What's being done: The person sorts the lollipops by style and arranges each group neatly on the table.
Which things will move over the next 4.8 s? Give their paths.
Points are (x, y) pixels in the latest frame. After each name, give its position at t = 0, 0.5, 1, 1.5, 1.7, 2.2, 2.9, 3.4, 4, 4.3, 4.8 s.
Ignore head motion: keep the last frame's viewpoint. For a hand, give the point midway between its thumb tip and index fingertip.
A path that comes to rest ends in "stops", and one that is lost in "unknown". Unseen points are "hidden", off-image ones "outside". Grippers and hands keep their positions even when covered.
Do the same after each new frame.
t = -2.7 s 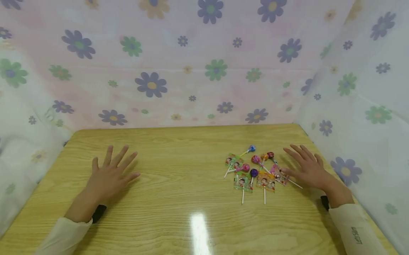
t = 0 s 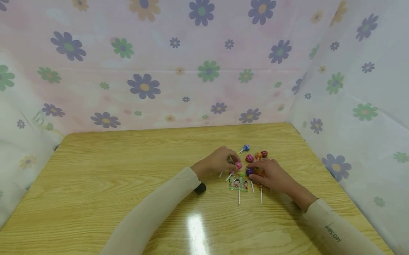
pink round lollipop: (236, 168) (226, 161) (209, 160) (187, 156) (179, 155) (154, 156) (137, 162) (132, 164) stops
left hand: (245, 168) (233, 160) (215, 158) (193, 154) (184, 152) (159, 154) (142, 159) (137, 161) (134, 160) (139, 160) (138, 159)

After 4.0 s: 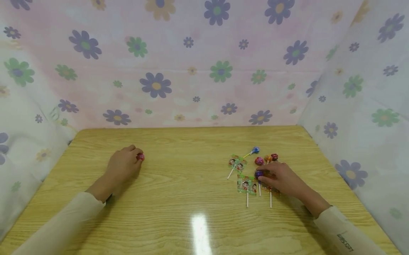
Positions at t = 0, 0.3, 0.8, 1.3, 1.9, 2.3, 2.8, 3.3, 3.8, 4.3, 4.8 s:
purple round lollipop: (259, 178) (258, 178) (260, 177) (261, 177) (259, 176) (254, 171) (239, 162) (220, 158) (204, 157) (193, 156) (183, 157)
right hand: (262, 175) (261, 175) (262, 174) (264, 169) (261, 172) (257, 168) (242, 159) (223, 155) (207, 154) (196, 153) (185, 155)

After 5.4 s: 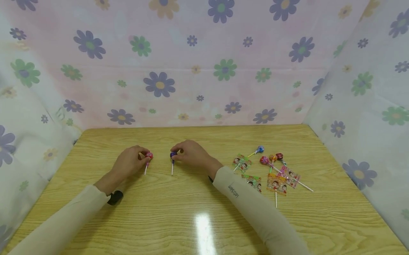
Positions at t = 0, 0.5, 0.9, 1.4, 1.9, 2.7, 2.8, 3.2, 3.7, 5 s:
purple round lollipop: (173, 157) (165, 158) (163, 157) stops
right hand: (175, 156) (166, 156) (164, 155) (162, 154) (180, 150) (251, 146) (260, 148) (283, 152) (282, 156) (284, 156)

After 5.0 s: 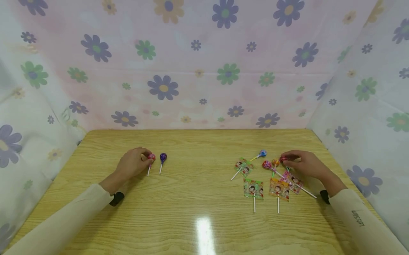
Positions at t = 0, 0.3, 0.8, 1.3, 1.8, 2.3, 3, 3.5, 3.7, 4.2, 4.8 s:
dark red round lollipop: (284, 162) (285, 161) (289, 157) (288, 155) (285, 156) (274, 156) (253, 151) (237, 150) (232, 150) (215, 149) (199, 145)
right hand: (287, 160) (289, 159) (293, 155) (294, 152) (289, 155) (278, 154) (257, 149) (241, 147) (234, 147) (217, 146) (201, 142)

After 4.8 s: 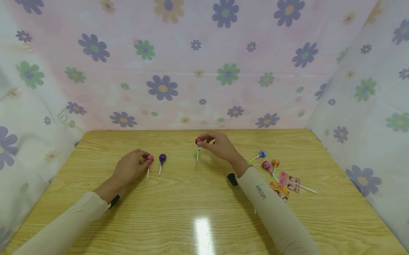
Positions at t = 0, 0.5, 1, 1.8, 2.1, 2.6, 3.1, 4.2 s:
dark red round lollipop: (199, 146) (206, 152) (201, 154) (186, 158) (182, 162) (176, 158) (174, 159) (174, 161)
right hand: (201, 143) (207, 148) (202, 152) (188, 157) (184, 160) (177, 157) (176, 158) (183, 156)

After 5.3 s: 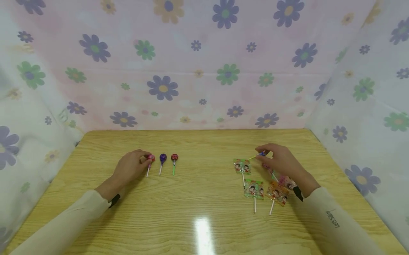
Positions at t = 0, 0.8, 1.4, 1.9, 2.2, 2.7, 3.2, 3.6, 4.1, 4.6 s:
orange round lollipop: hidden (275, 165) (276, 164) (278, 162) (277, 159) (273, 159) (263, 155) (252, 152) (238, 151) (226, 148)
right hand: (260, 155) (278, 162) (279, 161) (282, 158) (281, 156) (277, 156) (267, 152) (255, 149) (241, 148) (229, 145)

